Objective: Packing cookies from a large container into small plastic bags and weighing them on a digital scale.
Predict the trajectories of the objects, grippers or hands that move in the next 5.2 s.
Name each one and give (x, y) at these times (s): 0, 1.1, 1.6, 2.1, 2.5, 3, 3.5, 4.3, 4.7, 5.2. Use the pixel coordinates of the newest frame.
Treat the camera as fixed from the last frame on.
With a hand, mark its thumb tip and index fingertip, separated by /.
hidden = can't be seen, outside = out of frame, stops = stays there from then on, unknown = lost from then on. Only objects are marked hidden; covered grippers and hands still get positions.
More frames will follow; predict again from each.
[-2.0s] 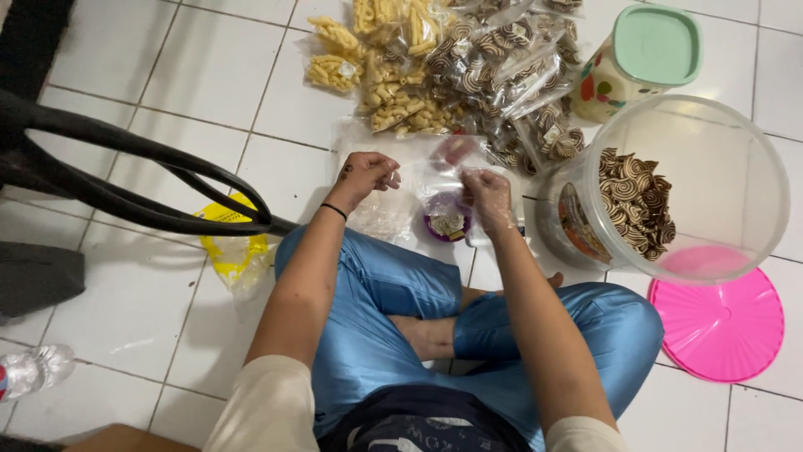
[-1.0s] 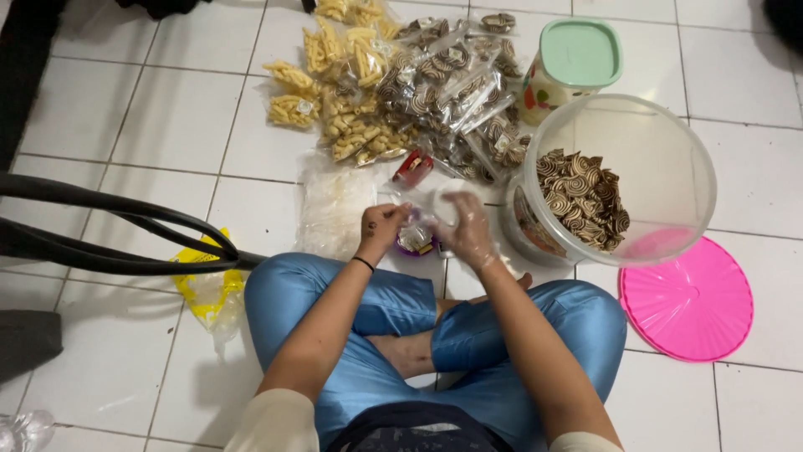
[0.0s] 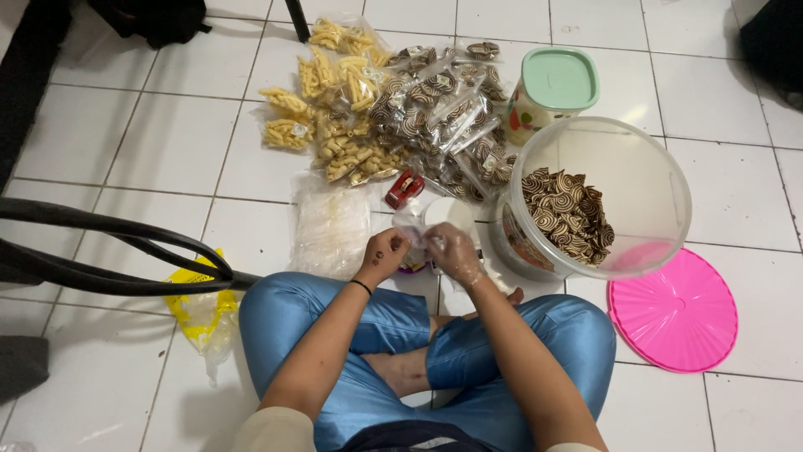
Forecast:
small clear plastic bag: (412, 229) (421, 221) (419, 228) (432, 250) (432, 256) (428, 259) (426, 269) (429, 264) (465, 260) (488, 235)
left hand: (405, 242)/(405, 246) (428, 238)/(418, 251) (419, 228)/(396, 214) (421, 237)/(420, 229) (410, 235)/(422, 234) (412, 240)/(422, 239) (418, 243)/(427, 241) (407, 239)/(418, 245) (437, 237)/(441, 236) (460, 228)/(462, 230)
right hand: (426, 242)/(425, 236) (434, 227)/(429, 215) (441, 230)/(436, 212) (451, 248)/(439, 229) (438, 261)/(427, 247) (438, 269)/(433, 230) (428, 276)/(422, 245) (448, 297)/(434, 266) (503, 266)/(489, 248) (555, 262)/(547, 247)

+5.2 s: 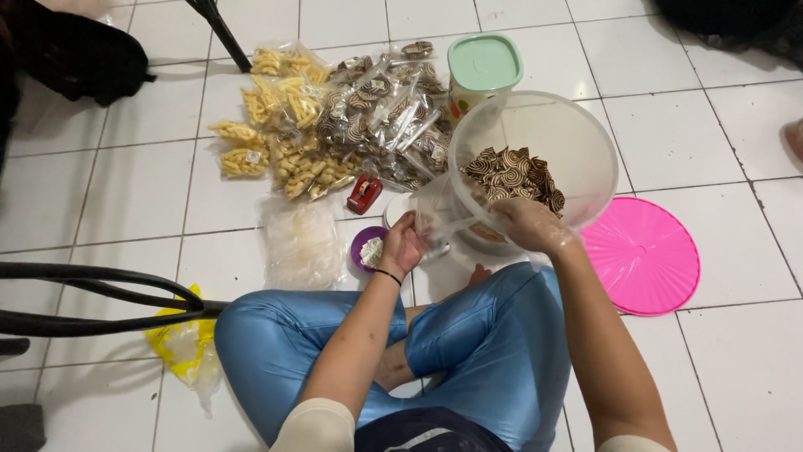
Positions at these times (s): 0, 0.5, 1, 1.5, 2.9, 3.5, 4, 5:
small clear plastic bag: (439, 216) (437, 216) (438, 211) (436, 210) (435, 208) (429, 213) (428, 214) (426, 206)
left hand: (412, 215)/(413, 215) (415, 213)/(420, 212) (415, 210)/(421, 210) (416, 212)/(421, 213) (409, 195)/(420, 211) (399, 202)/(410, 215) (404, 198)/(411, 212) (405, 185)/(412, 205)
right hand: (497, 225)/(488, 214) (471, 208)/(478, 184) (478, 223)/(484, 203) (487, 208)/(479, 202) (484, 190)/(469, 171) (473, 235)/(470, 225) (485, 195)/(478, 192) (450, 171)/(448, 153)

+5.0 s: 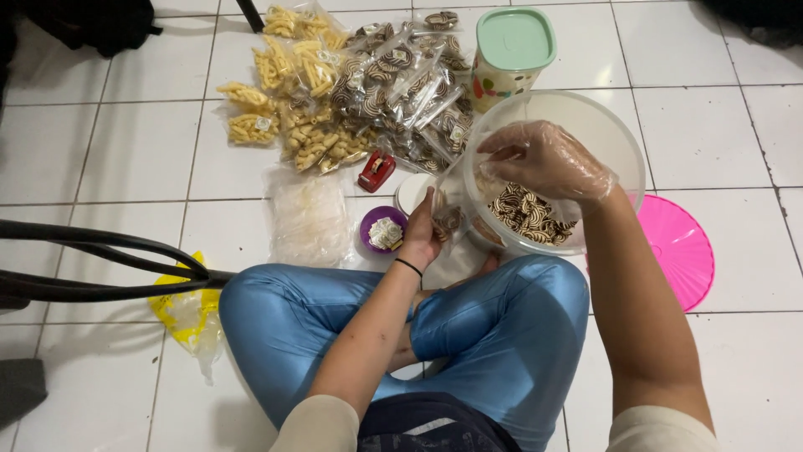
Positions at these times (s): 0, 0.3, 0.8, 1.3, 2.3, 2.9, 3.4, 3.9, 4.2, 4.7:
small clear plastic bag: (452, 203) (443, 197) (419, 177) (383, 177) (430, 182) (420, 190) (420, 190) (420, 190) (420, 190) (414, 193)
white digital scale: (415, 196) (415, 196) (415, 196) (415, 196) (415, 196) (415, 196) (415, 196) (415, 196) (415, 196) (397, 193)
left hand: (431, 179)/(437, 201) (423, 187)/(424, 202) (394, 193)/(405, 191) (366, 192)/(370, 186) (423, 244)/(433, 224) (399, 216)/(400, 206) (361, 201)/(363, 201) (363, 204)/(366, 206) stops
right hand: (490, 176)/(488, 154) (468, 196)/(470, 145) (444, 168)/(448, 131) (391, 207)/(407, 173) (442, 171)/(443, 171) (447, 178)/(451, 174) (446, 185)/(451, 174) (443, 184)/(447, 175) (442, 184)/(448, 180) (420, 202)/(438, 210)

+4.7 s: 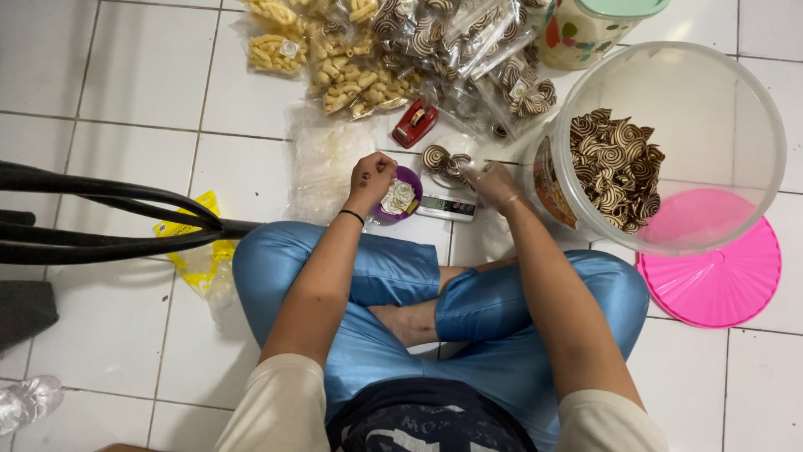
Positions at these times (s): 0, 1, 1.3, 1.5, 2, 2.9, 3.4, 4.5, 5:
small clear plastic bag: (454, 156) (461, 156) (460, 157) (459, 158) (456, 159) (469, 146) (491, 164) (488, 166) (463, 140)
left hand: (395, 166)/(397, 168) (389, 172)/(381, 168) (399, 160)/(393, 143) (410, 146)/(401, 125) (410, 144)/(400, 140) (450, 130)/(457, 146) (472, 142)/(475, 157) (470, 147)/(474, 157) (432, 140)/(437, 132)
right hand: (461, 169)/(479, 178) (485, 153)/(488, 151) (484, 154)/(487, 154) (483, 154)/(485, 153) (477, 155)/(477, 147) (576, 152)/(573, 142) (546, 196)/(544, 192) (604, 125)/(598, 120) (528, 190)/(528, 187)

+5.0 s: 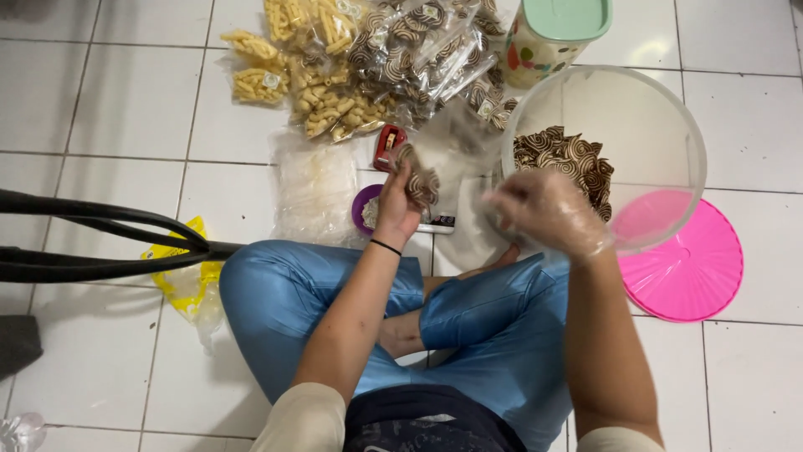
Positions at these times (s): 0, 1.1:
small clear plastic bag: (437, 161) (433, 180)
left hand: (405, 162)/(409, 155) (365, 180)/(369, 183)
right hand: (490, 204)/(491, 201) (455, 204)/(465, 188)

